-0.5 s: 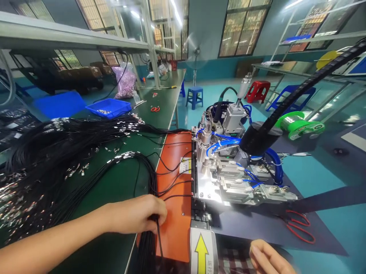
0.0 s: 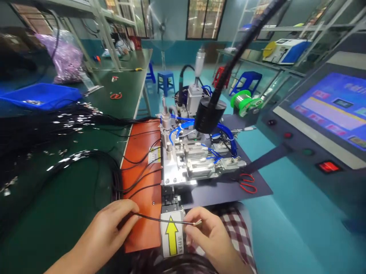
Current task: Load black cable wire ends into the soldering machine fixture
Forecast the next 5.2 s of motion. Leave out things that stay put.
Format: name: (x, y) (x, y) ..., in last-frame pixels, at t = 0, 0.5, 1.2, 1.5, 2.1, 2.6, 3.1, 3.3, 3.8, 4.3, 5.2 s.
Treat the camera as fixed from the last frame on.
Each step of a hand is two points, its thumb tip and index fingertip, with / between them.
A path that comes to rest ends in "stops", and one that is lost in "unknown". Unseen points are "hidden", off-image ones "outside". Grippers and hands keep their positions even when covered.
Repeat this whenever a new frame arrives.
black cable with stripped wire ends: (157, 219) (184, 216) (180, 207) (180, 207) (178, 208) (180, 206) (182, 212) (182, 213) (180, 209) (180, 207) (179, 196)
left hand: (139, 217)/(141, 217) (184, 218)/(189, 218) (184, 207)/(189, 203) (183, 206)/(187, 205) (180, 201)/(177, 207) (179, 202)/(179, 212) (184, 211)/(181, 219) (185, 210)/(182, 219) (183, 207)/(180, 216) (181, 207)/(180, 208) (169, 203)/(179, 195)
right hand: (182, 226)/(184, 220) (192, 218)/(191, 220) (187, 207)/(188, 215) (181, 213)/(183, 217) (178, 214)/(182, 222) (186, 203)/(186, 208) (184, 205)/(187, 214) (184, 205)/(186, 213) (182, 209)/(181, 209) (189, 201)/(189, 208) (185, 192)/(186, 198)

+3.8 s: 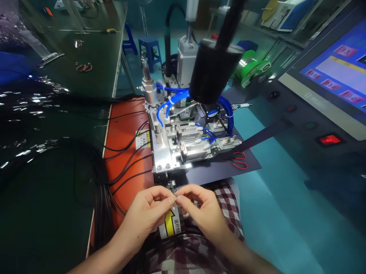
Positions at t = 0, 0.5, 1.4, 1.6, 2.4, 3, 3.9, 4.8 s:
black cable with stripped wire ends: (174, 198) (173, 195) (172, 183) stops
left hand: (177, 196)/(174, 205) (175, 196)/(174, 196) (162, 192)/(172, 182) (164, 192)/(173, 185) (162, 192)/(173, 185) stops
right hand: (177, 198)/(175, 197) (183, 188)/(184, 195) (178, 179)/(180, 184) (181, 183)/(181, 187) (178, 180)/(180, 185) stops

